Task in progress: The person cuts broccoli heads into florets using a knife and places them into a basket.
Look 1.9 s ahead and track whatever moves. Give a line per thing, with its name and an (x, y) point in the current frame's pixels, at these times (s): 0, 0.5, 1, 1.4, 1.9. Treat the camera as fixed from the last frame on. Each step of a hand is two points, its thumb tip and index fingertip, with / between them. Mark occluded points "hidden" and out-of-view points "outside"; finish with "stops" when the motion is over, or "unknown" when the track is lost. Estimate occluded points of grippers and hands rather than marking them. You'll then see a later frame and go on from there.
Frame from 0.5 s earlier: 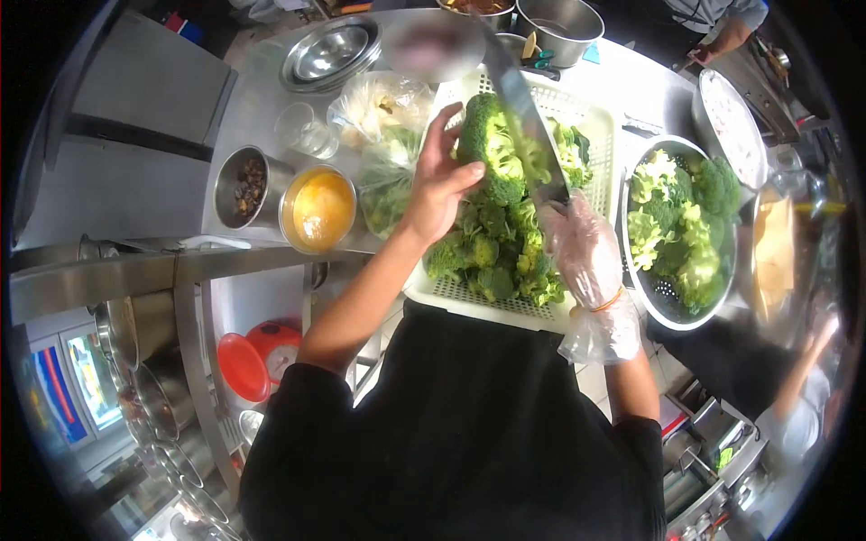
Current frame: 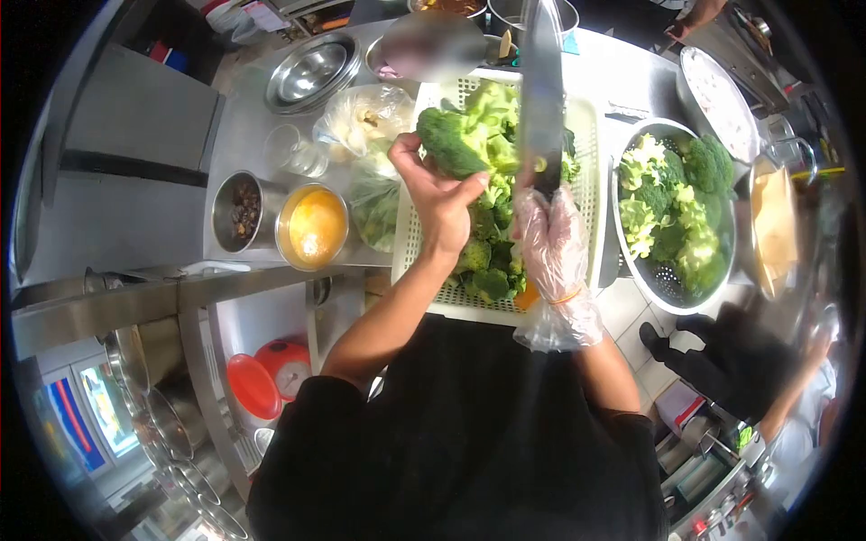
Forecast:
large knife with orange handle: (540, 135) (538, 156) (503, 171) (533, 175) (580, 173)
broccoli head: (464, 139) (429, 156) (424, 188) (467, 201) (462, 179)
left hand: (476, 173)/(416, 130) (364, 147)/(432, 115) (387, 152)/(432, 130) (431, 149)/(458, 148) (405, 155)/(458, 158)
right hand: (534, 202)/(531, 191) (538, 233)/(549, 208) (513, 243)/(507, 216) (540, 235)/(543, 216) (568, 240)/(564, 230)

